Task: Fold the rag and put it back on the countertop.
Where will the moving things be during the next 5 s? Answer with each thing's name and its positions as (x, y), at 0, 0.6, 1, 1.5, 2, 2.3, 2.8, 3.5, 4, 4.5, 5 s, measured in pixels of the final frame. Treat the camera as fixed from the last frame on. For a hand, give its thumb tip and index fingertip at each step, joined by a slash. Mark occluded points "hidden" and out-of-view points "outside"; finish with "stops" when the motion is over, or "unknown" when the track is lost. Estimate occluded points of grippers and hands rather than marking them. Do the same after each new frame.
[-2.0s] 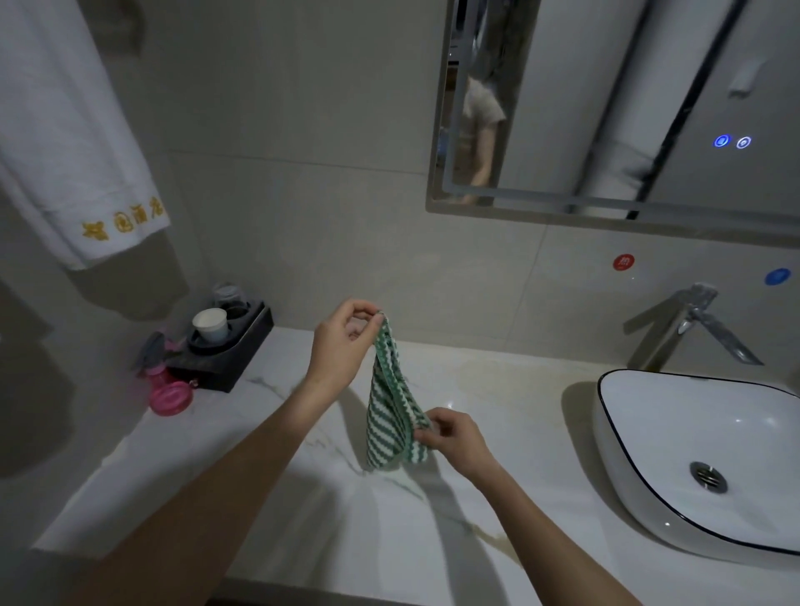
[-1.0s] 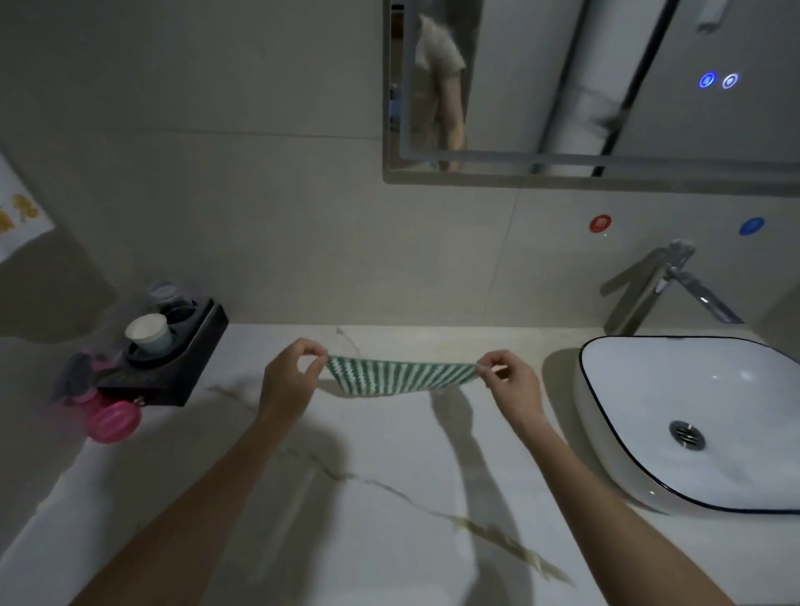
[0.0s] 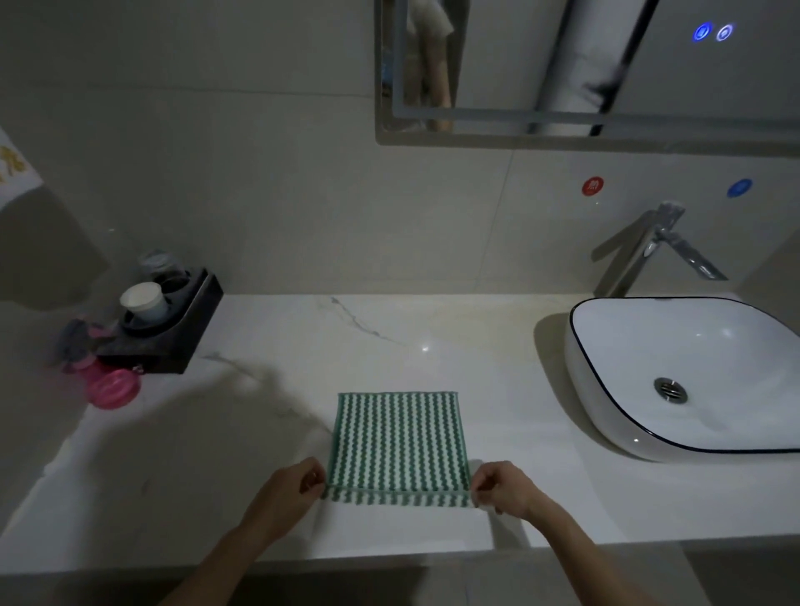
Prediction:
green and white striped rag: (399, 447) (401, 421) (399, 422) (399, 423) (398, 424) (398, 422) (409, 419) (410, 424) (407, 420) (375, 413) (367, 415)
left hand: (319, 491)/(320, 492) (336, 394)/(335, 393) (337, 392)/(340, 388) (333, 393)/(339, 394) (332, 396)/(340, 393) (326, 391)/(329, 385) (420, 388)/(424, 391) (445, 397)/(456, 391) (433, 387)/(439, 386) (360, 389)/(362, 387) (331, 401)/(334, 390)
right hand: (480, 499)/(475, 498) (474, 403)/(469, 403) (461, 394)/(457, 393) (459, 390)/(455, 390) (460, 390)/(456, 392) (464, 386)/(459, 392) (466, 440)/(474, 451) (464, 437)/(472, 445) (446, 435)/(458, 435) (380, 441)/(384, 439) (334, 451)/(344, 442)

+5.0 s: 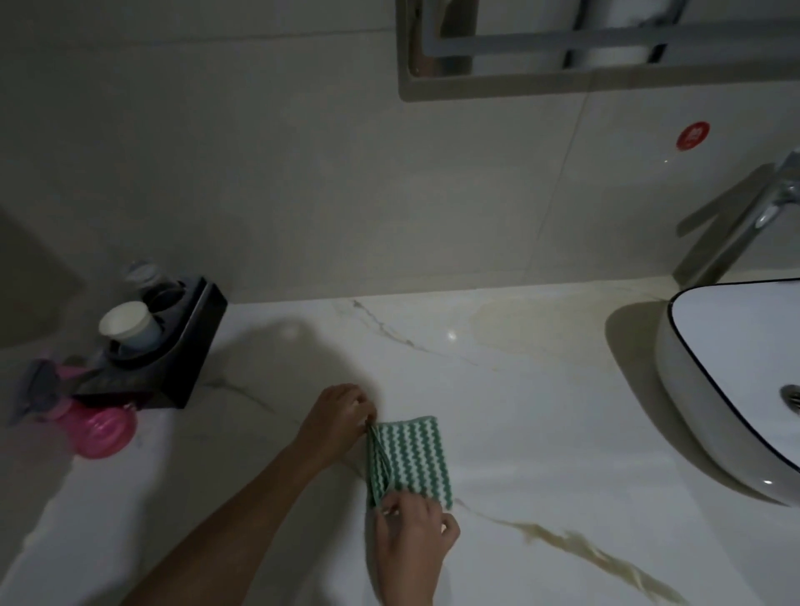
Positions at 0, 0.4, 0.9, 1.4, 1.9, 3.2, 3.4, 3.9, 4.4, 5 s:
left hand: (362, 438)/(365, 426) (355, 448)/(351, 437) (401, 513)/(392, 486) (433, 516)/(432, 498) (436, 504)/(439, 503) (381, 511)/(374, 519) (375, 507)/(369, 517) (363, 492)/(363, 499) (400, 544)/(388, 479) (382, 530)/(390, 520)
right hand: (373, 517)/(385, 505) (418, 509)/(416, 502) (442, 424)/(437, 412) (421, 424)/(417, 417) (450, 417)/(434, 418) (380, 415)/(377, 415) (374, 413)/(373, 413) (422, 408)/(421, 401) (446, 483)/(435, 447) (449, 522)/(437, 503)

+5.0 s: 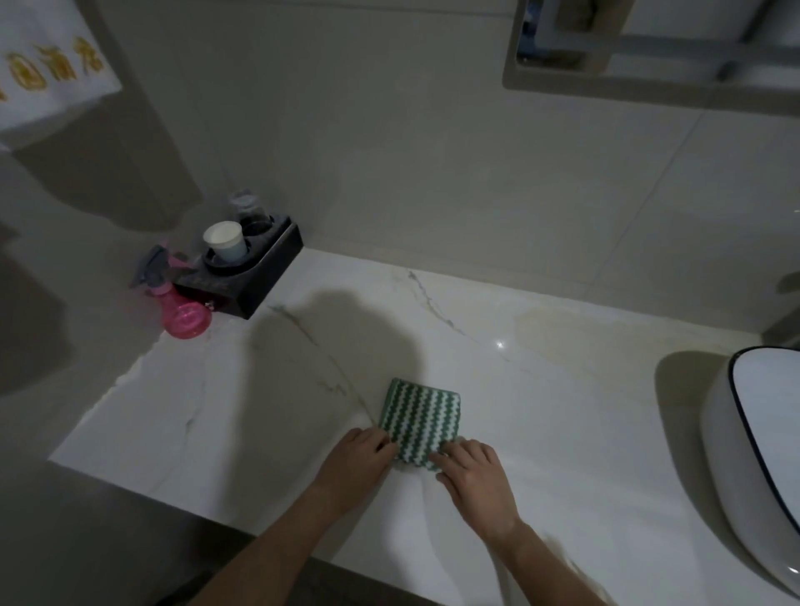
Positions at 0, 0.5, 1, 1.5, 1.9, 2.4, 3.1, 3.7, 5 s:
green and white striped rag: (419, 422) (421, 417) (422, 412) (421, 413) (424, 407) (312, 396) (226, 322) (237, 366) (243, 366)
left hand: (377, 468)/(386, 464) (400, 460)/(414, 440) (398, 450)/(409, 434) (396, 448)/(407, 432) (388, 438)/(400, 426) (272, 376)/(275, 383) (193, 324)/(201, 319) (199, 391)/(201, 391) (222, 372)/(229, 362)
right hand: (438, 485)/(432, 465) (442, 454)/(435, 452) (445, 440)/(436, 437) (442, 453)/(435, 435) (445, 437)/(442, 420) (341, 381)/(338, 383) (263, 340)/(251, 327) (246, 413)/(242, 401) (241, 378)/(270, 345)

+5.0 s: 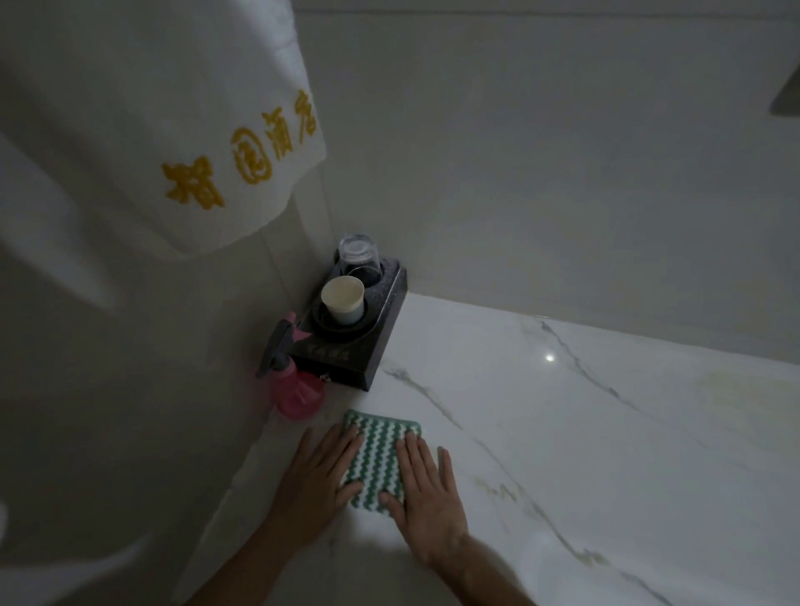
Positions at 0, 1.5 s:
left hand: (359, 470)/(352, 447) (372, 480)/(362, 446)

